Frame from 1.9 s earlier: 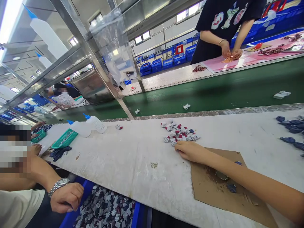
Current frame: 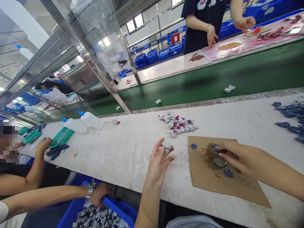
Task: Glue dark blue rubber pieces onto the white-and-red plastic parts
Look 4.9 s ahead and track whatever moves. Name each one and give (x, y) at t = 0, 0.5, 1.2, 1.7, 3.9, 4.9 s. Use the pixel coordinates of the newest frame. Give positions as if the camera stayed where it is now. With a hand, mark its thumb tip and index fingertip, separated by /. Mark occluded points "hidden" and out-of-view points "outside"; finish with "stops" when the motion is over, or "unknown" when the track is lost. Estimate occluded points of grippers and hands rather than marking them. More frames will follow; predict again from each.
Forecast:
white-and-red plastic part: (167, 146) (176, 152) (177, 161) (177, 165) (170, 153) (170, 153)
dark blue rubber piece: (209, 158) (194, 156) (189, 164) (188, 171) (175, 159) (175, 159)
white-and-red plastic part: hidden hidden hidden hidden (212, 169) (192, 174)
left hand: (166, 146)/(165, 142) (179, 158)/(176, 153) (182, 167)/(176, 161) (184, 173)/(180, 168) (214, 171)/(206, 163) (200, 177)/(193, 172)

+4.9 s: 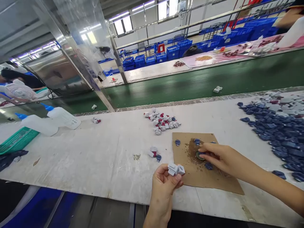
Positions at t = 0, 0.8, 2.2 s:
white-and-red plastic part: (176, 170) (188, 169) (97, 154)
dark blue rubber piece: (201, 154) (204, 163) (102, 153)
left hand: (184, 172)/(176, 168) (196, 172)/(188, 170) (100, 154)/(98, 149)
right hand: (200, 154)/(202, 157) (204, 164)/(203, 163) (157, 164)/(148, 152)

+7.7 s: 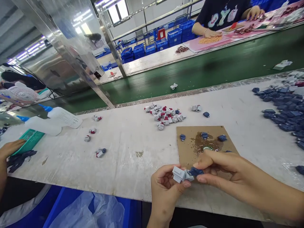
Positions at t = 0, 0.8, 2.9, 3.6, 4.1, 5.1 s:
white-and-red plastic part: (181, 175) (186, 181) (158, 150) stops
dark blue rubber piece: (196, 171) (195, 178) (162, 146) stops
white-and-red plastic part: hidden hidden (150, 155) (171, 160) (170, 161) (177, 165)
dark blue rubber piece: hidden hidden hidden (234, 132) (219, 145) (210, 149)
left hand: (195, 182)/(180, 167) (197, 190)/(187, 174) (154, 156)/(149, 150) (171, 161)/(169, 153) (174, 162)/(172, 156) (184, 168)/(177, 162)
right hand: (193, 175)/(197, 178) (190, 180)/(196, 184) (264, 114)/(260, 119) (237, 133)/(230, 135) (213, 145)/(213, 150) (207, 146)/(214, 152)

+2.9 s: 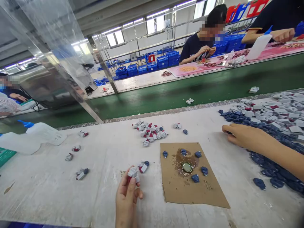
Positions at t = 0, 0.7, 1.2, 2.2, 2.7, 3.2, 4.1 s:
white-and-red plastic part: (133, 174) (154, 178) (152, 180) (158, 184) (167, 193) (168, 196) (171, 199)
dark blue rubber piece: hidden (207, 149) (194, 162) (189, 166) (187, 188) (186, 195) (183, 206)
left hand: (136, 176)/(133, 169) (153, 180)/(152, 171) (153, 182)/(154, 175) (162, 188)/(157, 181) (174, 199)/(163, 187) (175, 202)/(165, 189) (175, 205)/(169, 197)
right hand: (228, 133)/(226, 137) (208, 150)/(204, 152) (186, 163)/(189, 167) (183, 164)/(191, 169) (178, 192)/(185, 192) unknown

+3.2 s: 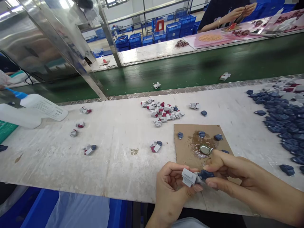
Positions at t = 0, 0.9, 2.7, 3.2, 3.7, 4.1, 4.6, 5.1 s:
white-and-red plastic part: (191, 178) (189, 179) hidden (186, 187) stops
dark blue rubber piece: (207, 176) (201, 185) hidden (188, 197) stops
white-and-red plastic part: hidden hidden (118, 92) (140, 156) (175, 181) (174, 178) (182, 187) (190, 195)
dark blue rubber piece: hidden hidden hidden hidden (205, 147) (204, 148) (202, 184) (203, 193)
left hand: (207, 187)/(189, 171) (197, 186)/(188, 178) (123, 92)/(122, 96) (142, 154)/(143, 150) (183, 187)/(173, 178) (178, 182)/(174, 173) (193, 198)/(181, 188) (201, 205)/(186, 193)

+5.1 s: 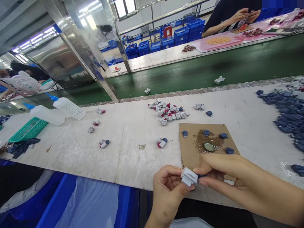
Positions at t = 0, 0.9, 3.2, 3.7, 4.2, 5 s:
white-and-red plastic part: (189, 177) (195, 174) hidden (149, 133) stops
dark blue rubber piece: (200, 175) (203, 183) hidden (146, 136) stops
white-and-red plastic part: hidden hidden hidden (134, 139) (165, 153) (175, 157)
dark blue rubber piece: hidden hidden hidden (277, 123) (250, 130) (205, 144)
left hand: (198, 185)/(186, 177) (188, 172)/(192, 158) unknown
right hand: (196, 178)/(202, 186) (194, 143)/(178, 178) unknown

